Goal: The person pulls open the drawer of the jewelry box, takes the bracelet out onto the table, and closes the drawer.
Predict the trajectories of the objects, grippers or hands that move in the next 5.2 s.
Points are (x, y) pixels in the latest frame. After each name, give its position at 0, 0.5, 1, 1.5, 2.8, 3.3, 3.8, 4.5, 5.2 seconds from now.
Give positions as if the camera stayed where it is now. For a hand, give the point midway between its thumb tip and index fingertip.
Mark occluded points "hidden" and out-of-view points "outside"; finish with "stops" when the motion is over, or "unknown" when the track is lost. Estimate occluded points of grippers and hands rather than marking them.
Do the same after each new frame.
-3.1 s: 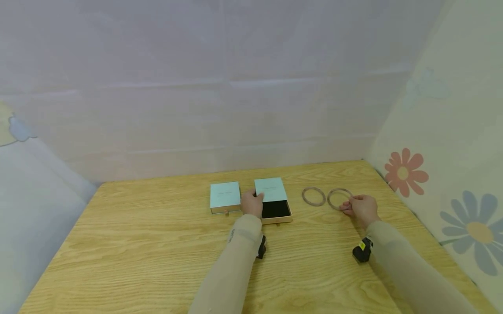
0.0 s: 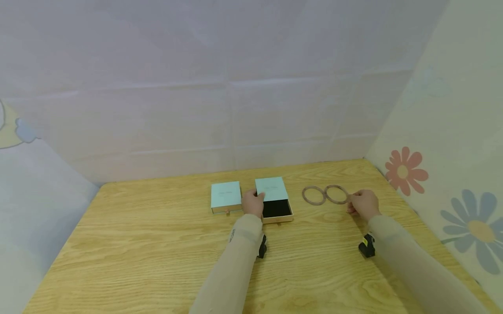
right hand: (355, 198) (350, 199) (347, 202) (345, 203) (338, 206) (334, 208) (329, 210) (322, 213) (313, 216)

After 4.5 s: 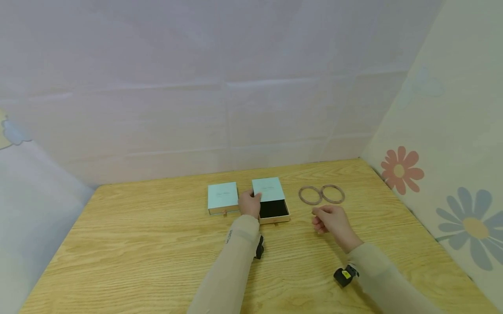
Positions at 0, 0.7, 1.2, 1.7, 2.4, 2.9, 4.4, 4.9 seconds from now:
right hand: (318, 213) (310, 216) (305, 217) (300, 222) (293, 225) (289, 223) (279, 223) (279, 226)

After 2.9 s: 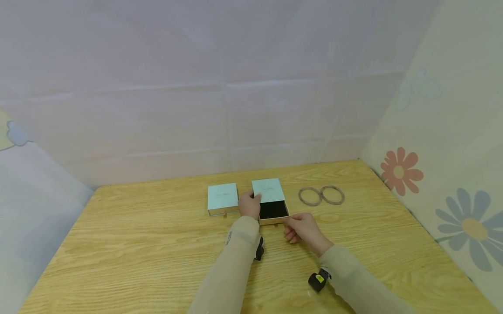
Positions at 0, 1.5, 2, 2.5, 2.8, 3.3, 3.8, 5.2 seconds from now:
right hand: (289, 224) (279, 224) (279, 227) (278, 227) (278, 226) stops

